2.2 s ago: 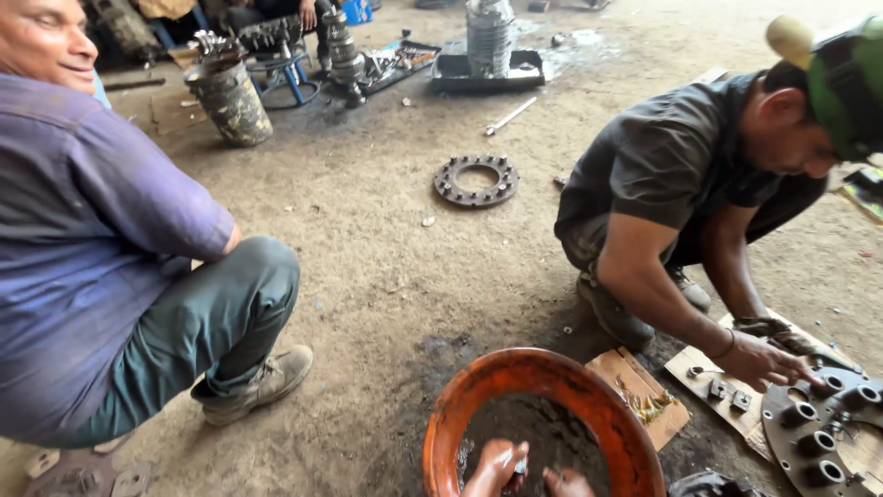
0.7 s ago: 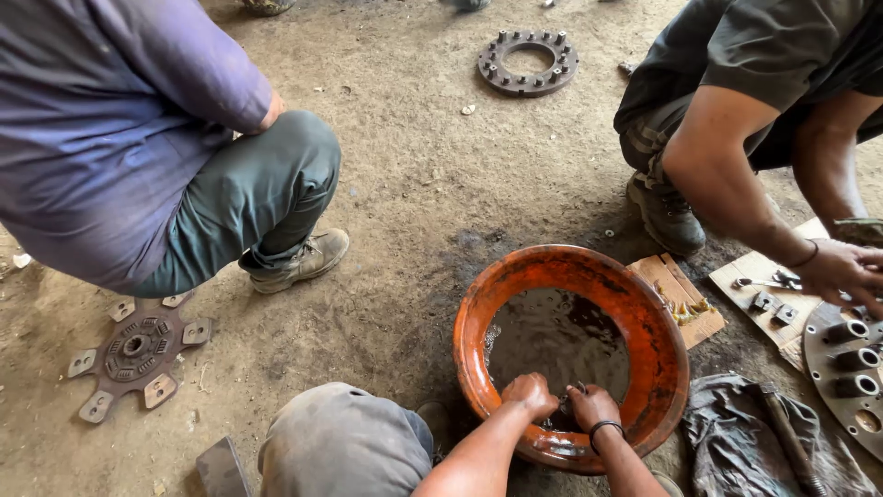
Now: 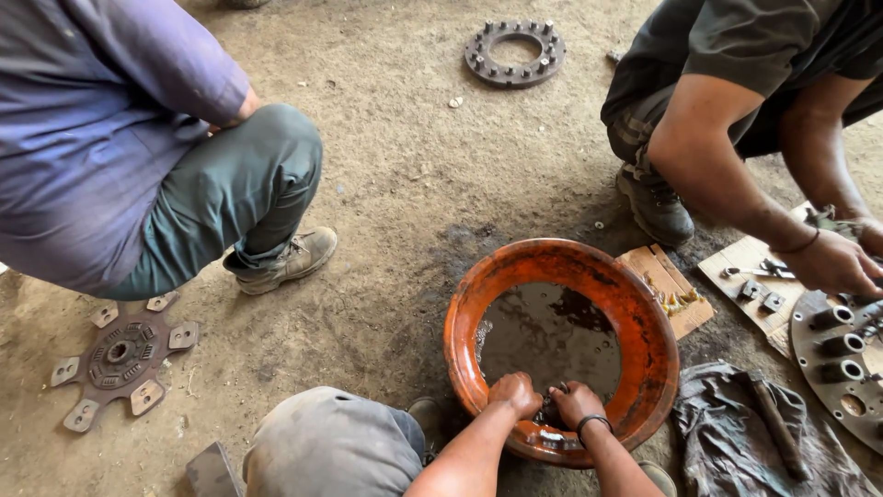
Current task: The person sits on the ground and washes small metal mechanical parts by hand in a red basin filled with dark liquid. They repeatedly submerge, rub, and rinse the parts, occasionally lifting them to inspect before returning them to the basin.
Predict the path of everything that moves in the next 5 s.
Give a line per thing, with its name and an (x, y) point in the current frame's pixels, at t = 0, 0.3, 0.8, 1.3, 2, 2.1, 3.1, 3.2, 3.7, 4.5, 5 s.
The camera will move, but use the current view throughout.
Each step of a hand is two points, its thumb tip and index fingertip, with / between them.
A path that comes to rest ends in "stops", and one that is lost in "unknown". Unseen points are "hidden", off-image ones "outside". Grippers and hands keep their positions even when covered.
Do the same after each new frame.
small square metal block with hole: (548, 406) (547, 406) (545, 413) (529, 409) hidden hidden hidden hidden (552, 369) (561, 380) (543, 363)
left hand: (533, 397)/(525, 393) (532, 402)/(524, 397) (528, 401)/(528, 397) (538, 393)/(534, 392) (546, 347)/(544, 348) (556, 350)/(552, 347) (556, 354)/(564, 355) (560, 353)/(563, 356) (551, 349)/(551, 357) (560, 364)/(557, 374) (542, 352)/(539, 360)
right hand: (552, 388)/(563, 396) (554, 390)/(566, 391) (564, 409)/(565, 404) (571, 404)/(578, 396) (551, 331)/(557, 340) (572, 330)/(578, 338) (570, 338)/(570, 351) (578, 333)/(580, 347) (569, 343)/(568, 353) (572, 353)/(575, 361) (559, 340)/(559, 349)

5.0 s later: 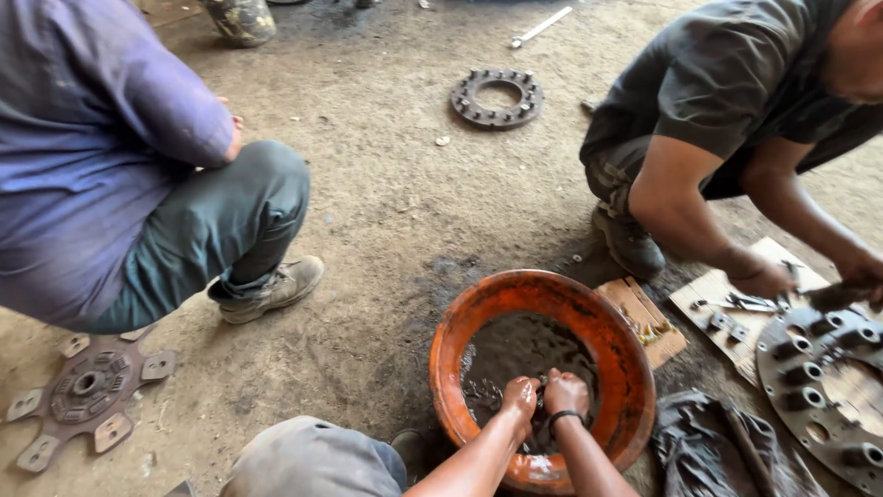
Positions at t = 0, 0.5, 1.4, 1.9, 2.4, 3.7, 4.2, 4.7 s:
small square metal block with hole: (539, 392) (543, 393) (538, 397) (535, 399) (533, 397) (546, 381) (534, 367) (531, 375)
left hand: (538, 380)/(535, 389) (537, 377)/(537, 382) (522, 377)/(523, 390) (544, 386)/(542, 386) (537, 379)/(539, 386) (550, 373)/(550, 381) (531, 341)/(536, 357) (527, 344)/(538, 367)
right hand: (555, 369)/(554, 378) (556, 365)/(558, 383) (541, 374)/(543, 388) (579, 413)/(585, 409) (584, 422)/(585, 420) (565, 364)/(569, 375) (570, 406)/(576, 405) (562, 421)/(561, 417)

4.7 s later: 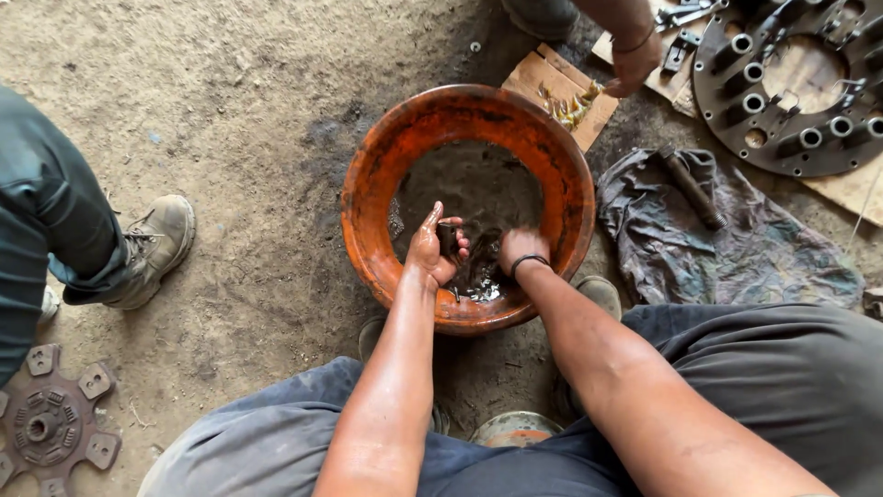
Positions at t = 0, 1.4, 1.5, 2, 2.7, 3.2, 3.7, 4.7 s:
small square metal block with hole: (447, 240) hidden hidden (485, 245) (471, 235) (578, 232) (698, 228) (698, 228)
left hand: (436, 202)/(457, 221) (458, 208)/(469, 210) (436, 210)/(450, 210) (487, 230)/(491, 229) (468, 226)/(475, 231) (461, 265)/(457, 239) (460, 256)/(460, 248) (455, 259)/(447, 244)
right hand: (504, 253)/(504, 248) (461, 203)/(466, 215) (441, 214)/(445, 225) (505, 214)/(514, 223) (473, 232)/(484, 221) (668, 171)/(653, 183) (496, 205)/(507, 179) (482, 257)/(474, 235)

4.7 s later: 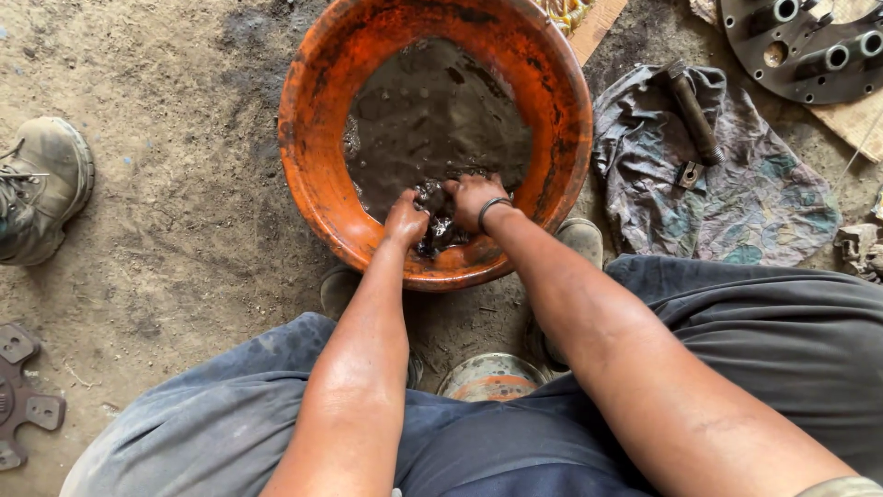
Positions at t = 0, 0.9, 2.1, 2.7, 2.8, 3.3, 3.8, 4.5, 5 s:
small square metal block with hole: (425, 202) (435, 205) (428, 183) (432, 180) (433, 179) (437, 177) (435, 178) (433, 180) (422, 195)
left hand: (426, 213)/(417, 195) (432, 214)/(430, 197) (422, 165)/(437, 165) (422, 156)/(437, 155) (440, 167)/(457, 160) (430, 168)/(441, 163) (429, 171)/(438, 174) (428, 166)/(447, 165) (415, 171)/(430, 173)
right hand: (458, 215)/(448, 189) (480, 192)/(477, 173) (433, 156)/(448, 168) (426, 179)/(429, 168) (453, 165)/(460, 160) (448, 160)/(455, 171) (442, 167)/(446, 174) (441, 148)/(453, 162) (489, 152)/(501, 159)

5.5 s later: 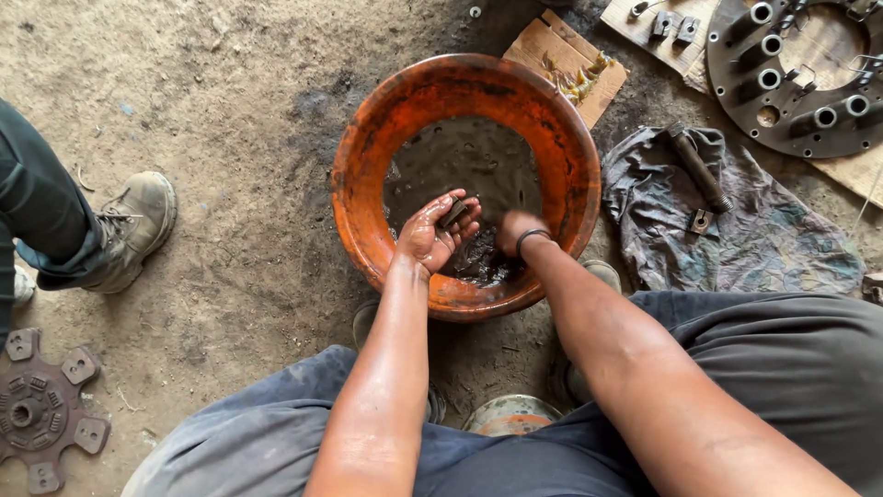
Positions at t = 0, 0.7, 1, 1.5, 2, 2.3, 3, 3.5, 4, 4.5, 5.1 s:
small square metal block with hole: (454, 213) (438, 213) (481, 215) (470, 203) (465, 203) (461, 204) (453, 205) (500, 217) (449, 212) (452, 206) (436, 217)
left hand: (446, 201)/(458, 194) (427, 198)/(448, 200) (471, 204)/(476, 198) (460, 197)/(468, 194) (457, 197)/(467, 189) (442, 199)/(449, 193) (440, 199)/(449, 205) (490, 200)/(491, 209) (438, 194)/(468, 192) (438, 177)/(477, 188) (435, 202)/(455, 202)
right hand: (504, 237)/(509, 231) (444, 225)/(448, 210) (487, 192)/(504, 180) (474, 192)/(490, 184) (469, 191)/(481, 182) (454, 202)/(468, 194) (455, 174)/(470, 186) (508, 188)/(517, 193) (524, 238)/(524, 227) (505, 248)/(507, 240) (430, 212)/(440, 211)

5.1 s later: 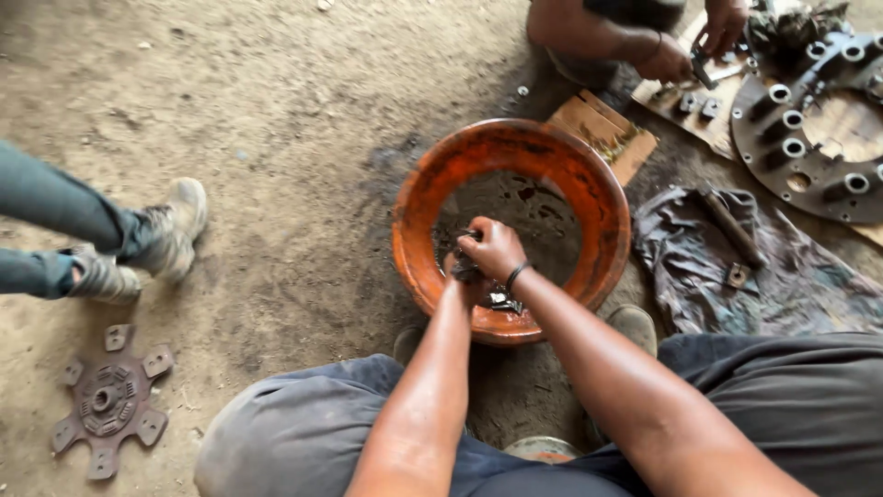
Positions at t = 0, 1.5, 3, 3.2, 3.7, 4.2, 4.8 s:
small square metal block with hole: (466, 251) (490, 244) (486, 240) (484, 239) (489, 235) (493, 229) (472, 241)
left hand: (467, 238)/(484, 239) (474, 234)/(490, 232) (473, 218)/(492, 227) (471, 218)/(493, 226) (495, 223)/(498, 224) (500, 235)/(503, 215) (462, 229)/(472, 219)
right hand: (462, 242)/(470, 242) (488, 216)/(496, 214) (532, 249)/(542, 240) (539, 269)/(535, 249) (527, 285)/(527, 269) (525, 294)/(519, 277) (504, 246)/(508, 246)

